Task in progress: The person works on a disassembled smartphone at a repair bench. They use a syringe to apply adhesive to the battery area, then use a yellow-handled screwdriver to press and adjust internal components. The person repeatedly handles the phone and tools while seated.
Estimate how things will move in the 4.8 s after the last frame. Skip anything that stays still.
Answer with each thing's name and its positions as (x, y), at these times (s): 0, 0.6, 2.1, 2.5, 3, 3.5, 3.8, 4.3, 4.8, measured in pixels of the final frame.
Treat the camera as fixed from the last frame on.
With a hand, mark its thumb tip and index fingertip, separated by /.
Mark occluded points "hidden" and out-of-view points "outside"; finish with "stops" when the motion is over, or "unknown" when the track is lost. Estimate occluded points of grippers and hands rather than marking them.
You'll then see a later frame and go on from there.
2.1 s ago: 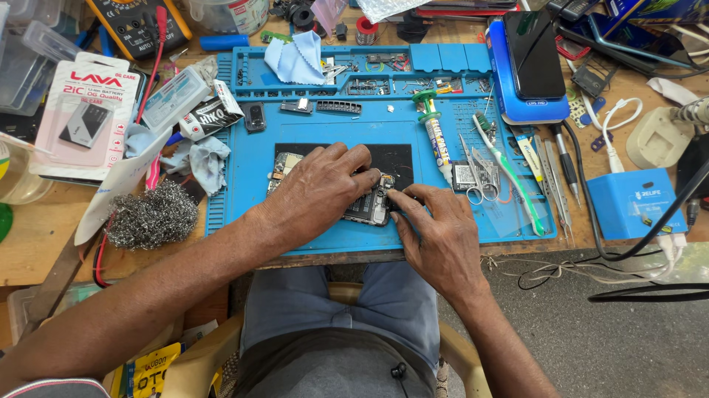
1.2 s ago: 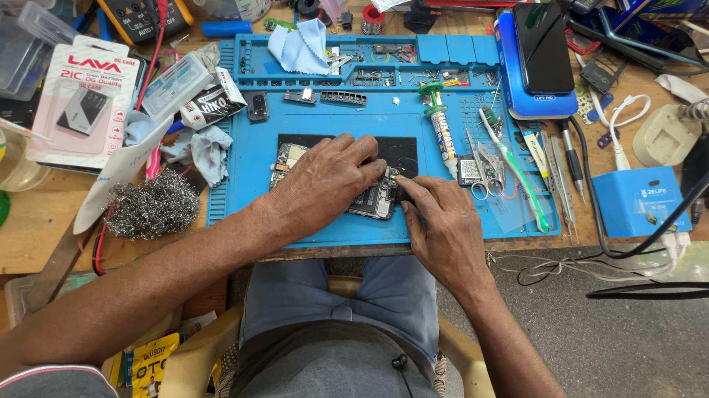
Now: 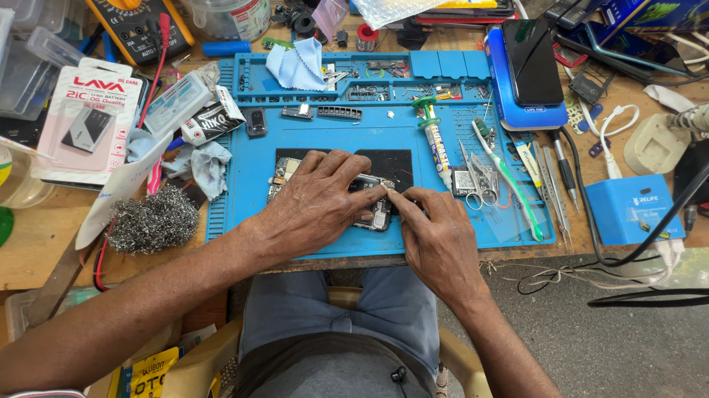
opened smartphone: (332, 193) (344, 182) (286, 218) stops
left hand: (367, 219)/(382, 188) (366, 174)/(374, 165) (242, 212)/(249, 203) (254, 213)/(258, 196) (253, 200)/(268, 188) (269, 228)/(280, 196) (313, 223)/(324, 204) (323, 223)/(327, 204) (324, 222)/(328, 204)
right hand: (405, 220)/(391, 191) (412, 208)/(407, 182) (363, 240)/(358, 213) (357, 242)/(352, 215) (358, 246)/(351, 221) (349, 250)/(342, 224) (345, 250)/(339, 223) (362, 240)/(361, 212) (365, 239)/(362, 213)

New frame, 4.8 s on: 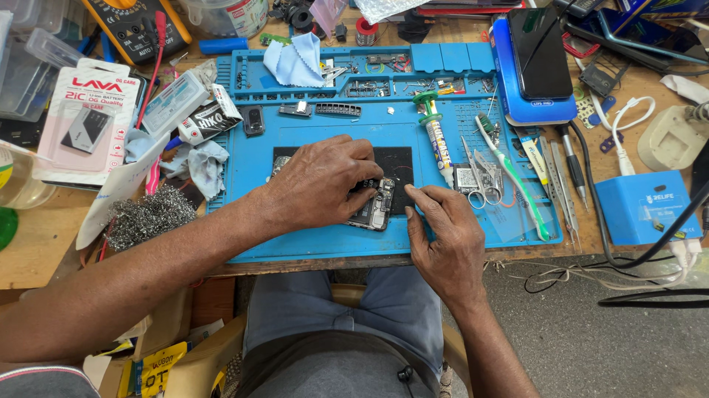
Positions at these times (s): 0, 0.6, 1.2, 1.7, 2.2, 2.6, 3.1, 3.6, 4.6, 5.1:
opened smartphone: (333, 193) (334, 192) (333, 195) (330, 194) (332, 195) (333, 195) (333, 195) (333, 196) (332, 190) (322, 183)
black rectangular pad: (352, 176) (352, 176) (352, 176) (352, 176) (352, 176) (352, 176) (352, 176) (352, 176) (352, 215) (325, 212)
left hand: (371, 195)/(374, 179) (375, 194)/(377, 180) (361, 198)/(378, 190) (361, 221)/(378, 202) (350, 213)/(373, 188) (359, 214)/(377, 185) (360, 222)/(378, 191) (349, 239)/(359, 173) (307, 222)/(354, 183) (336, 287)/(349, 232)
right hand: (409, 212)/(409, 187) (397, 223)/(387, 202) (404, 226)/(386, 203) (420, 213)/(407, 191) (407, 224)/(388, 196) (407, 224)/(391, 192) (405, 225)/(388, 192) (451, 216)/(450, 198) (409, 209)/(407, 204) (416, 232)/(393, 219)

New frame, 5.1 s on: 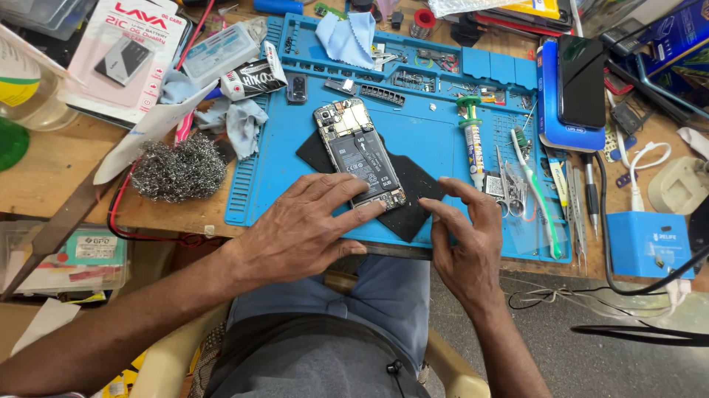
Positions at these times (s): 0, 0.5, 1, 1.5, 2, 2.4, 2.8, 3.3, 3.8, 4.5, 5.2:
opened smartphone: (359, 156) (356, 155) (359, 156) (363, 146) (369, 149) stops
small black phone speaker module: (340, 87) (340, 87) (340, 87) (340, 87) (340, 87) (347, 82) (347, 79) (366, 64) (363, 64) (382, 76) (398, 102)
left hand: (360, 254)/(384, 204) (367, 249)/(389, 205) (361, 225)/(383, 186) (386, 227)/(408, 186) (387, 220)/(409, 179) (333, 87)/(343, 74) (327, 70)/(335, 70) (337, 62)/(344, 56) (344, 66)/(348, 58) (361, 74)/(370, 72) (387, 96)/(394, 99)
right hand: (439, 217)/(424, 200) (447, 212)/(439, 197) (436, 204)/(439, 177) (455, 197)/(459, 172) (459, 192)/(462, 164) (462, 193)/(468, 164) (456, 190)/(463, 163) (405, 75)/(397, 53) (367, 68)/(365, 46) (425, 127)/(422, 113) (404, 105)/(403, 98)

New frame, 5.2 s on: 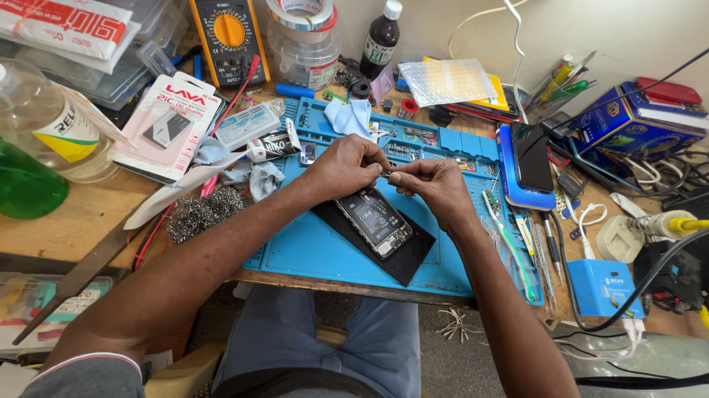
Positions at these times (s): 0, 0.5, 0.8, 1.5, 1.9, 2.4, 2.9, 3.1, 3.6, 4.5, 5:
small black phone speaker module: (387, 174) (388, 182) (391, 176) (381, 152) (399, 154) (455, 215) (459, 221) (463, 220) (463, 220) (396, 244) (392, 245)
left hand: (379, 169)/(384, 171) (377, 171)/(382, 173) (376, 167)/(385, 166) (378, 135)/(381, 137) (340, 149)/(342, 146) (341, 163)/(338, 164) (377, 171)/(374, 168) (408, 177)/(404, 179) (397, 189)/(403, 188) (359, 258)/(379, 237) (349, 264)/(377, 243)
right hand: (393, 176)/(391, 170) (402, 161)/(398, 172) (412, 191)/(412, 184) (390, 161)/(399, 155) (406, 164)/(412, 149) (458, 220)/(469, 210) (462, 228)/(476, 214) (465, 228)/(473, 212) (461, 234)/(484, 209) (403, 245)/(408, 220) (398, 244)/(402, 226)

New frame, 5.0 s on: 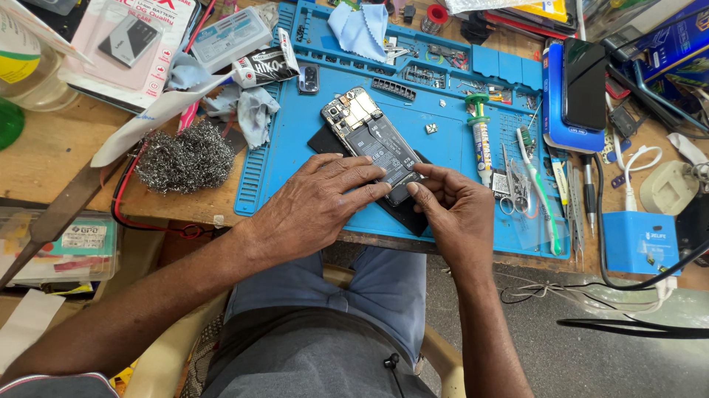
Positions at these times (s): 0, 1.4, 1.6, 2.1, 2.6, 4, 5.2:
black and silver screwdriver: (589, 196) (589, 196) (589, 196) (589, 196) (597, 192) (465, 171) (461, 162)
left hand: (352, 209)/(385, 186) (374, 236)/(402, 190) (380, 240)/(404, 190) (370, 238)/(399, 187) (382, 240)/(401, 191) stops
right hand: (410, 187)/(416, 167) (559, 175)/(567, 156) (579, 168)/(582, 152) (598, 203)/(598, 190) (611, 217)/(614, 189) (430, 184)/(514, 148) (432, 164)/(460, 128)

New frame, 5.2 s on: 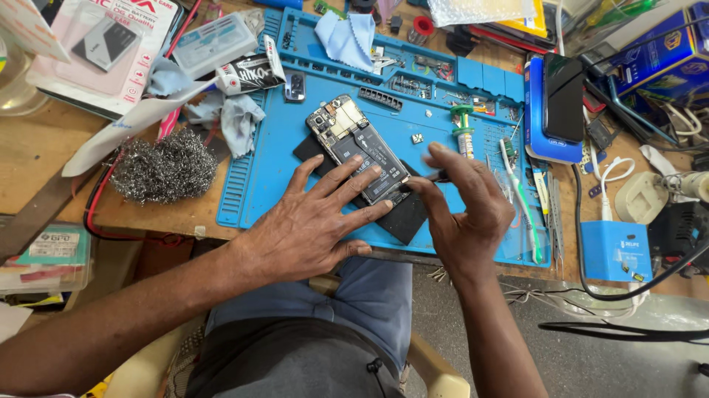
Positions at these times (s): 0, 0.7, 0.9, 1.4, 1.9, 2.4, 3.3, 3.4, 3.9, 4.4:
black and silver screwdriver: (441, 177) (431, 172) (429, 173) (426, 179) (569, 174) (557, 205) (561, 210) stops
left hand: (370, 254)/(389, 205) (367, 253)/(389, 205) (366, 252)/(387, 204) (368, 252)/(388, 204) (372, 242)/(389, 194) (359, 197)/(402, 137) (361, 217)/(394, 173) (362, 216)/(393, 174) (394, 233)/(431, 199) (390, 213)/(410, 180)
right hand: (415, 177)/(440, 144) (403, 183)/(433, 141) (403, 185)/(436, 146) (403, 191)/(423, 155) (547, 189)/(617, 153) (534, 195)/(546, 177) (414, 207)/(417, 198) (414, 206)/(417, 197) stops

